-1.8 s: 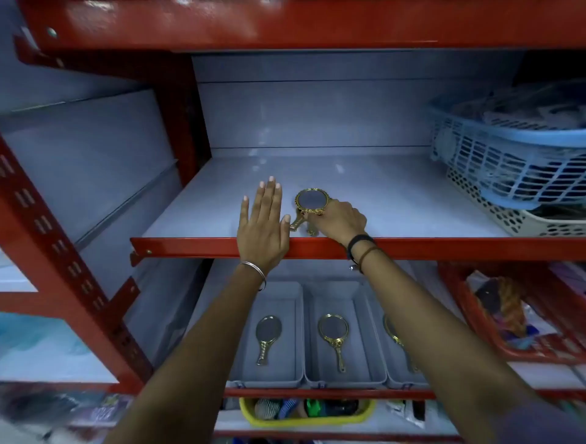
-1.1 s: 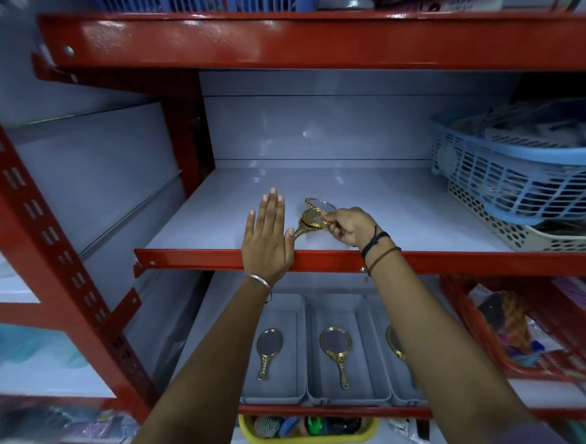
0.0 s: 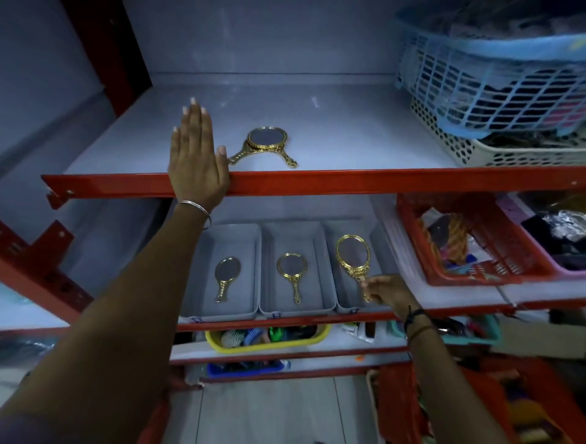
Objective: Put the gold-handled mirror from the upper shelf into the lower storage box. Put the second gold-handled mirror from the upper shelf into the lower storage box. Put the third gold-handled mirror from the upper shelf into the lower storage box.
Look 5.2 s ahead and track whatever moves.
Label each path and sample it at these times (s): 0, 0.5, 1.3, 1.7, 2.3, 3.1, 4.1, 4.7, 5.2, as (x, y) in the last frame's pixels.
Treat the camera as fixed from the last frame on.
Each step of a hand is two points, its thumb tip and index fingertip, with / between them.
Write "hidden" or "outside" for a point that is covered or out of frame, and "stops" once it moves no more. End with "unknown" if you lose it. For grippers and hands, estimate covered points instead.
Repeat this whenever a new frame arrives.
round gold hand mirror: (270, 140) (270, 140) (270, 140) (271, 141) (283, 116) (296, 267) (292, 271) stops
small gold hand mirror: (249, 149) (249, 149) (249, 149) (249, 149) (249, 149) (249, 149) (249, 149) (242, 140) (250, 129)
left hand: (218, 145)/(199, 108) (218, 142)/(197, 106) (215, 144)/(196, 110) (217, 148)/(200, 112) (217, 150)/(202, 113) (216, 146)/(198, 112) (216, 146)/(198, 112) (183, 146)/(162, 107) (183, 147)/(164, 109)
right hand: (361, 288)/(364, 290) (361, 277)/(365, 288) (306, 166)/(309, 178) (272, 146)/(282, 150) (278, 130)/(281, 145) (290, 278)/(295, 283) (282, 234)/(289, 245) (221, 139)/(238, 157) (242, 146)/(248, 152)

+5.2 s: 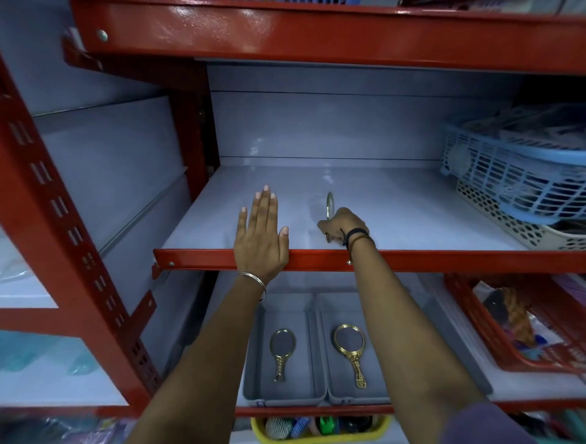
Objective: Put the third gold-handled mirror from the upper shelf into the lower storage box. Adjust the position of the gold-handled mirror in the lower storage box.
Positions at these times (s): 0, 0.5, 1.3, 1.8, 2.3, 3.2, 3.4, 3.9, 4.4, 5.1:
small gold hand mirror: (330, 211) (336, 217) (287, 345) stops
left hand: (282, 228)/(268, 195) (278, 228)/(263, 196) (275, 228)/(263, 197) (275, 227)/(263, 198) (281, 240)/(269, 208) (271, 339)/(267, 341) (272, 344)/(270, 343) (271, 347)/(272, 345) (271, 336)/(262, 336) (344, 319)/(342, 332)
right hand: (322, 224)/(328, 231) (325, 242)/(326, 245) (286, 366)/(291, 366) (278, 368)/(282, 372) (288, 362)/(295, 367) (293, 352)/(288, 346) (293, 347)/(288, 338) (296, 348)/(289, 334) (292, 329)/(301, 330) (365, 330)/(368, 327)

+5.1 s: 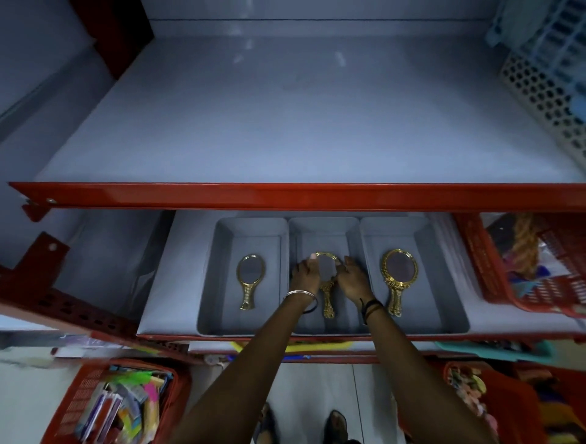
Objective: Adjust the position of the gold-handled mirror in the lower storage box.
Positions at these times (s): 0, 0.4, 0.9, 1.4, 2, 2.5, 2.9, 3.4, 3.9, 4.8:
left hand: (313, 252)/(313, 263) (306, 253)/(306, 257) (306, 253)/(305, 257) (306, 249)/(304, 252) (385, 246)/(382, 251) (395, 247)/(382, 274) (391, 248)/(381, 271) (387, 248)/(376, 268) (390, 246)/(379, 264) (390, 260)/(384, 280)
right hand: (339, 263)/(345, 256) (343, 260)/(340, 259) (342, 261)/(333, 263) (342, 261)/(340, 261) (418, 269)/(411, 262) (411, 283)/(405, 278) (411, 280)/(402, 274) (416, 273)/(404, 266) (418, 278)/(405, 275) (413, 295)/(404, 302)

